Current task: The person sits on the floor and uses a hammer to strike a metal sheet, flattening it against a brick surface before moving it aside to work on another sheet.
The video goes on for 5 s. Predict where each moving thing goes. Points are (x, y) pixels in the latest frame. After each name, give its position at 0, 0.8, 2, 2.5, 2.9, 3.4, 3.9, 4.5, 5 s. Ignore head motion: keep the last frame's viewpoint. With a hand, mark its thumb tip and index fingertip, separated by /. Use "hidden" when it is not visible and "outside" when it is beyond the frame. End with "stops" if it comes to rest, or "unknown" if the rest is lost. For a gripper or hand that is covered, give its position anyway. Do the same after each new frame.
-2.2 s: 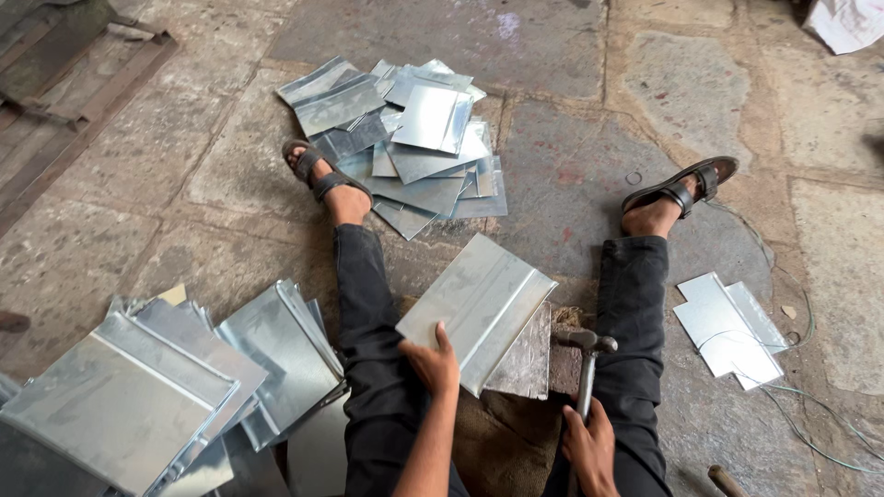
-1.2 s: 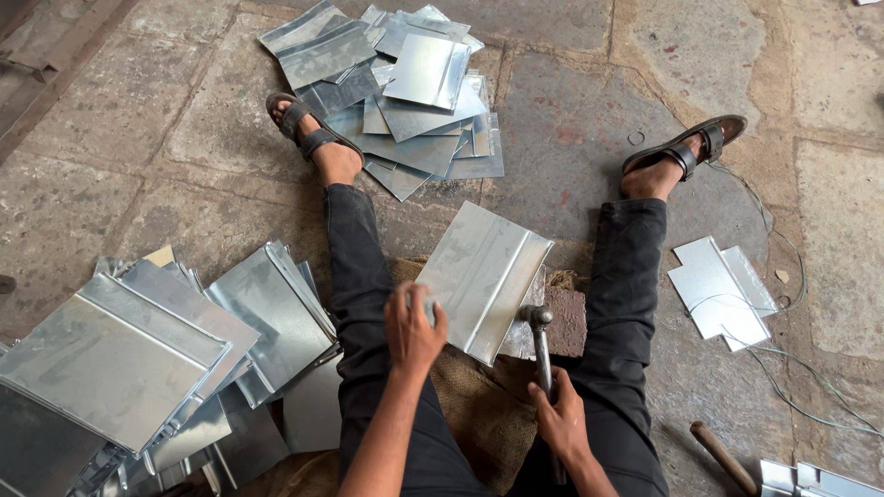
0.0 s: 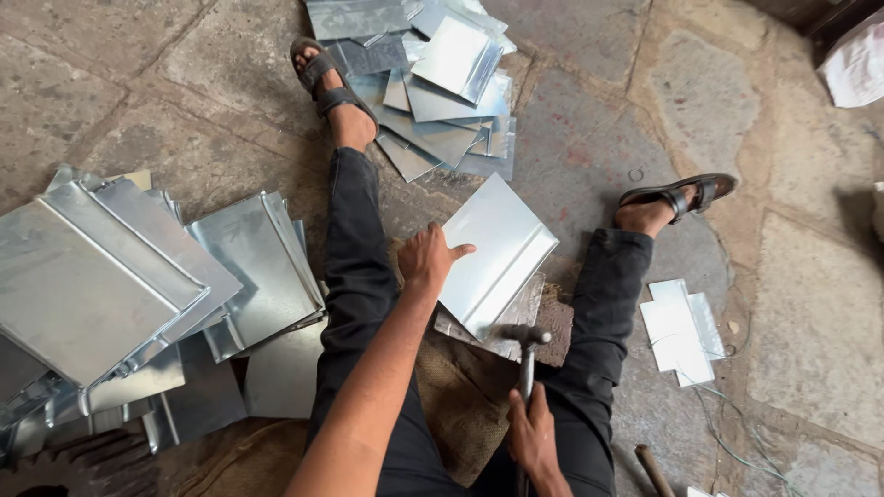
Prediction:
metal sheet with ridged edge: (490, 255) (490, 253) (483, 252) (476, 256) (473, 258) (468, 266) (466, 274) (462, 288) (459, 292)
metal-handled ball-peen hammer: (526, 378) (528, 370) (521, 366) (673, 459) (607, 349) (532, 361) (683, 475) (719, 474) (671, 355)
left hand: (473, 252)/(433, 248) (472, 242)/(434, 238) (457, 240)/(426, 247) (464, 262)/(413, 244) (455, 263)/(411, 254) (446, 268)/(409, 270) (442, 280)/(405, 277) (448, 304)/(403, 294) (443, 305)/(399, 293)
right hand: (517, 393)/(517, 396) (529, 386)/(525, 391) (523, 379)/(524, 386) (623, 410)/(605, 419) (602, 403)/(592, 414) (540, 392)/(541, 414) (577, 398)/(576, 411) (672, 427)/(646, 425) (627, 403)/(617, 413)

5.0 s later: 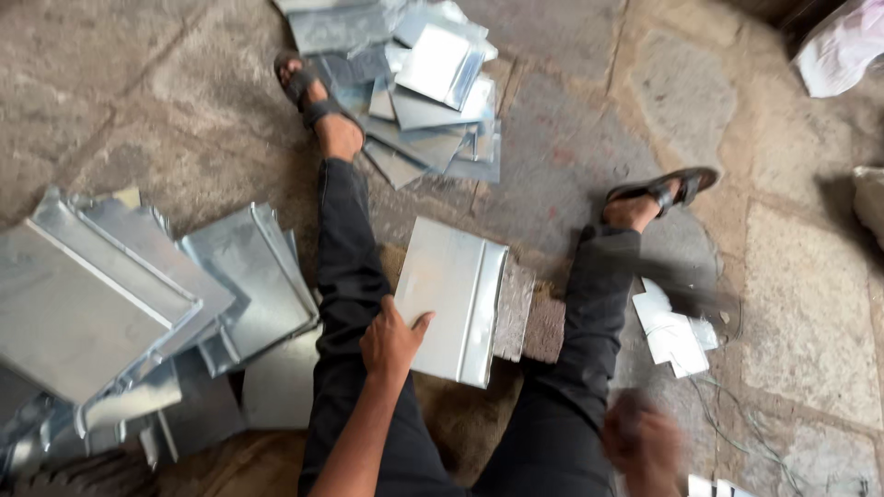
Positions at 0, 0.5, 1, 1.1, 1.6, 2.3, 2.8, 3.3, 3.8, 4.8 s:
metal sheet with ridged edge: (447, 301) (452, 313) (453, 312) (451, 311) (453, 325) (453, 325) (448, 318) (449, 320) (450, 322) (454, 301)
metal-handled ball-peen hammer: (656, 352) (539, 365) (693, 461) (542, 354) (762, 491) (768, 462) (641, 306) (550, 322) (563, 316) (530, 364)
left hand: (432, 315)/(388, 305) (435, 322)/(395, 295) (432, 327)/(392, 300) (434, 325)/(392, 297) (430, 331)/(395, 305) (429, 330)/(395, 305) (421, 328)/(389, 305) (417, 328)/(387, 306) (418, 329)/(387, 309) (431, 299)/(394, 266)
right hand: (617, 402)/(608, 412) (554, 402)/(552, 422) (612, 405)/(603, 418) (570, 400)/(569, 418) (685, 424)/(654, 423) (690, 398)/(647, 391) (649, 381)/(610, 387) (562, 353)/(555, 370) (565, 330)/(560, 341) (534, 399)/(521, 403)

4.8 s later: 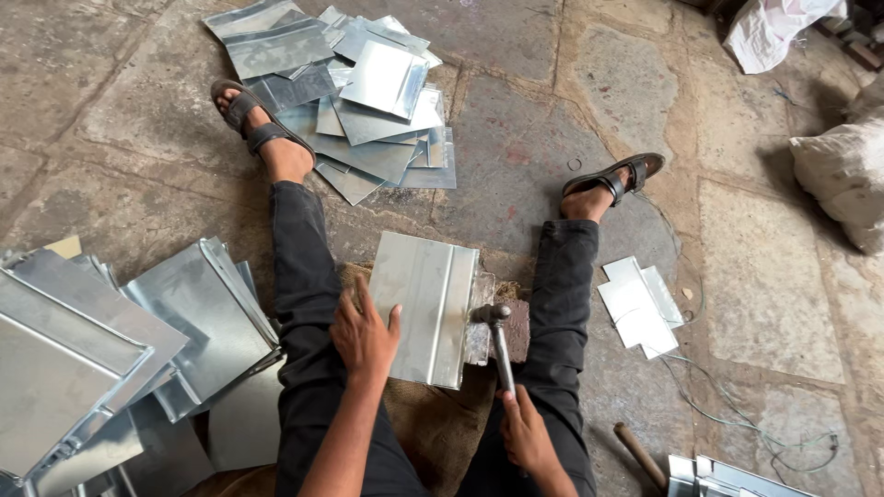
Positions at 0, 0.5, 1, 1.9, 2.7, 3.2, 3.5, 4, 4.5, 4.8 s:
metal sheet with ridged edge: (421, 308) (419, 304) (434, 254) (452, 246) (453, 250) stops
metal-handled ball-peen hammer: (503, 362) (506, 358) (506, 360) (503, 353) (477, 354) (477, 339) (640, 439) (655, 349) (553, 311) (612, 386)
left hand: (397, 308)/(356, 278) (407, 351)/(378, 359) (413, 281)/(382, 296) (412, 252)/(387, 260) (406, 244)/(387, 251) (420, 245)/(390, 249) stops
right hand: (509, 397)/(497, 402) (510, 391)/(497, 399) (510, 389)/(496, 391) (504, 380)/(502, 400) (483, 381)/(485, 400) (487, 366)/(474, 374) (593, 403)/(568, 400) (624, 383)/(584, 368) (546, 354)/(537, 378) (565, 396)/(551, 378)

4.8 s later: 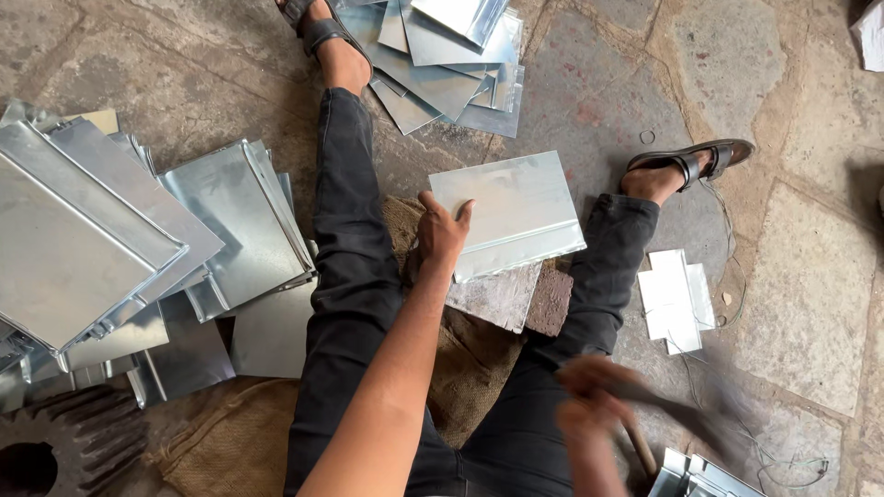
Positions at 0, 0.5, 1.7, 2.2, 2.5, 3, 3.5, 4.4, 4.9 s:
metal sheet with ridged edge: (507, 215) (506, 220) (501, 212) (497, 220) (499, 224) (498, 215) (480, 242) (466, 246) (465, 249)
metal-handled ball-peen hammer: (663, 405) (762, 420) (599, 324) (656, 361) (529, 328) (534, 327) (522, 360) (628, 329) (556, 337)
left hand: (472, 205)/(434, 202) (470, 206)/(432, 201) (458, 213)/(421, 209) (463, 217)/(422, 211) (463, 213)/(421, 207) (461, 217)/(418, 208) (448, 243)/(405, 238) (414, 246)/(390, 245) (414, 246)/(390, 244)
right hand: (609, 403)/(592, 378) (691, 421)/(652, 395) (580, 346)/(558, 356) (630, 388)/(610, 351) (540, 363)/(535, 346) (545, 364)/(529, 353) (529, 386)/(516, 389) (622, 376)/(603, 378) (567, 371)/(556, 381)

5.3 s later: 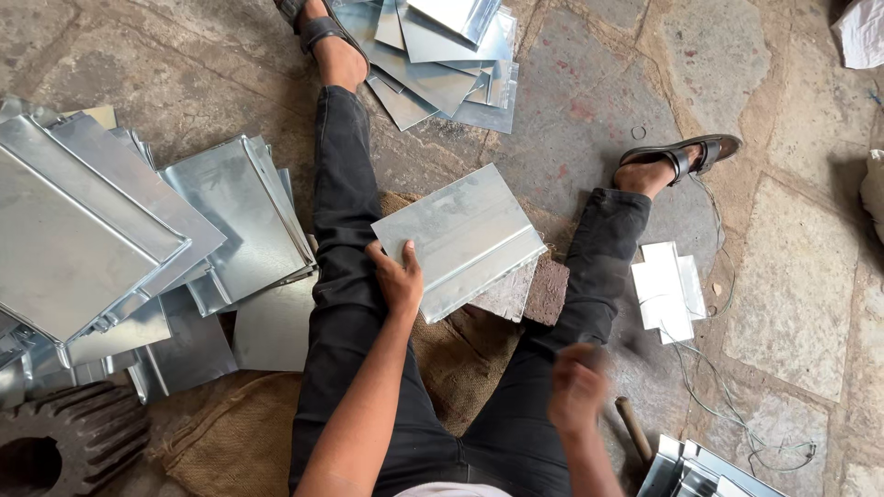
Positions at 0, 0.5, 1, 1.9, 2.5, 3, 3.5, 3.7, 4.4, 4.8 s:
metal sheet with ridged edge: (459, 242) (456, 244) (457, 244) (455, 248) (452, 246) (453, 241) (457, 238) (460, 234) (478, 229) (484, 236)
metal-handled ball-peen hammer: (608, 362) (793, 425) (705, 325) (651, 346) (701, 348) (662, 326) (553, 310) (562, 311) (533, 345) (547, 360)
left hand: (410, 243)/(385, 244) (410, 243)/(385, 243) (408, 245)/(384, 244) (401, 247)/(382, 243) (395, 250)/(378, 243) (393, 247)/(377, 240) (396, 246)/(379, 238) (401, 245)/(383, 237) (420, 238)/(403, 233) (427, 256)/(401, 227)
right hand: (576, 364)/(563, 351) (768, 446)/(714, 380) (675, 378)/(643, 368) (624, 364)/(591, 360) (658, 369)/(623, 356) (628, 364)/(598, 359) (558, 342)/(548, 361) (568, 353)/(551, 375) (542, 376)/(535, 398) (556, 390)/(536, 412)

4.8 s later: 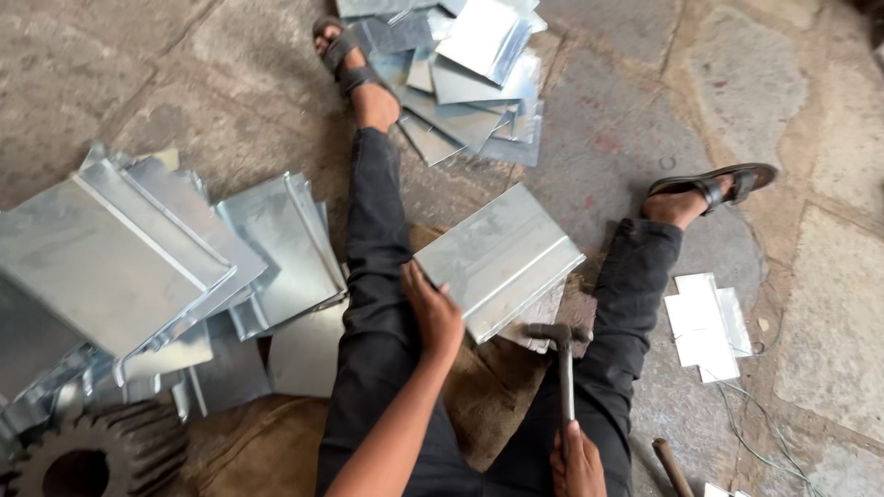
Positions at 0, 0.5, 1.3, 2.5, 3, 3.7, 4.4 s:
metal sheet with ridged edge: (499, 261) (494, 262) (520, 268) (484, 249) (486, 248) (481, 249) (483, 264)
metal-handled ball-peen hammer: (566, 384) (566, 379) (574, 386) (564, 328) (600, 340) (568, 333) (566, 316)
left hand: (444, 282)/(418, 255) (437, 315)/(462, 286) (499, 217)/(506, 213) (513, 254)/(510, 225) (516, 255)/(513, 226) (511, 253)/(512, 223) (512, 273)/(513, 242)
right hand: (577, 415)/(557, 438) (571, 412)/(556, 438) (578, 416)/(559, 440) (559, 356)/(567, 348) (593, 364)/(600, 340) (568, 352)/(568, 335) (565, 329)/(569, 314)

